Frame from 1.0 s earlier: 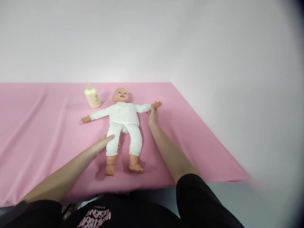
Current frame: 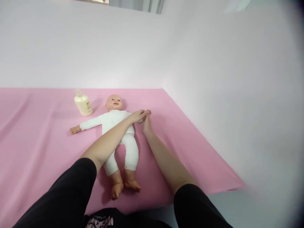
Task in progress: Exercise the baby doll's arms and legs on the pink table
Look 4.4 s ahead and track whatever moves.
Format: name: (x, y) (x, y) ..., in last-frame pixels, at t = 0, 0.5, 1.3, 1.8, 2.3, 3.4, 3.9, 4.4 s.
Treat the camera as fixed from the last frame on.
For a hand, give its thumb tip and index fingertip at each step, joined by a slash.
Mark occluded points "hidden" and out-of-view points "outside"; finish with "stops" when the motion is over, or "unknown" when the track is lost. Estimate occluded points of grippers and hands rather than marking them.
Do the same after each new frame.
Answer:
left hand: (150, 112)/(147, 116) (145, 113)/(149, 115) (144, 122)/(148, 116) (148, 115)/(150, 113) (145, 121)/(147, 115) (146, 113)/(150, 114) (145, 120)/(146, 114) (147, 114)/(147, 113)

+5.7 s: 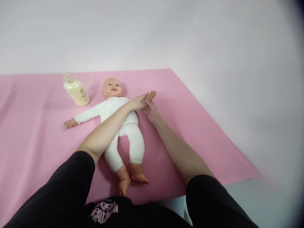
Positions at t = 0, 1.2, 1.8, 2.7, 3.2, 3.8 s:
left hand: (147, 105)/(151, 98) (149, 109)/(152, 100) (150, 110)/(150, 102) (154, 103)/(151, 102) (153, 99)/(152, 101) (153, 93)/(154, 99)
right hand: (146, 98)/(146, 91) (148, 97)/(146, 94) (149, 98)/(146, 99) (155, 95)/(144, 96) (152, 95)/(143, 96) (142, 101)/(140, 98)

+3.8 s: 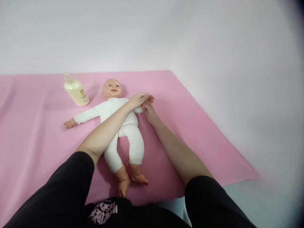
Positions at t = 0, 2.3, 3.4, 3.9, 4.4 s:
right hand: (142, 101)/(140, 99) (147, 98)/(143, 98) (153, 96)/(142, 97) (151, 96)/(143, 95) (139, 104)/(140, 95)

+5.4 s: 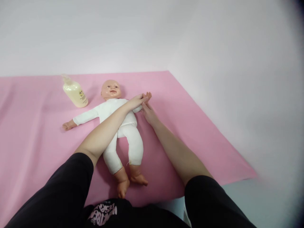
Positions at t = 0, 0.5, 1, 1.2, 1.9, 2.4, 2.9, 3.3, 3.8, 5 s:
left hand: (151, 96)/(150, 98) (151, 109)/(148, 103) (152, 100)/(147, 102) (151, 94)/(146, 102) (152, 105)/(151, 101) (150, 102)/(151, 99) stops
right hand: (142, 101)/(141, 93) (150, 97)/(144, 94) unknown

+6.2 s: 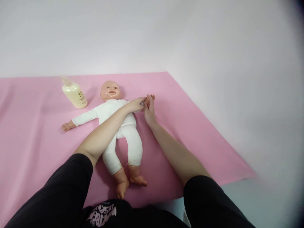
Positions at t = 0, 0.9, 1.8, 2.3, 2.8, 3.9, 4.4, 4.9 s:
left hand: (143, 108)/(153, 101) (144, 108)/(149, 100) (142, 103)/(146, 99) (143, 109)/(147, 102) (139, 109)/(147, 104) (101, 123)/(102, 117) (87, 120)/(79, 114) (80, 117)/(65, 110)

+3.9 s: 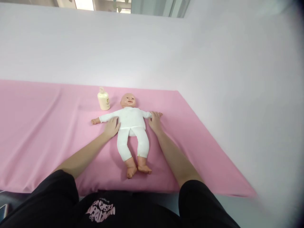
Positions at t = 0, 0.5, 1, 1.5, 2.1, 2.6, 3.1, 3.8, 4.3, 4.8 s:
left hand: (120, 122)/(120, 118) (109, 118)/(104, 114) (106, 115)/(97, 109) (113, 120)/(111, 116) (114, 122)/(113, 115) (113, 122)/(111, 112) (114, 123)/(114, 114) (113, 123)/(113, 113) (112, 122)/(112, 112) (117, 124)/(114, 114)
right hand: (151, 118)/(149, 113) (132, 115)/(128, 112) (111, 117)/(108, 108) (113, 120)/(109, 116) (112, 122)/(109, 119) (113, 120)/(109, 116) (112, 122)/(111, 120) (112, 121)/(110, 119) (110, 123)/(111, 121) (112, 115)/(112, 121)

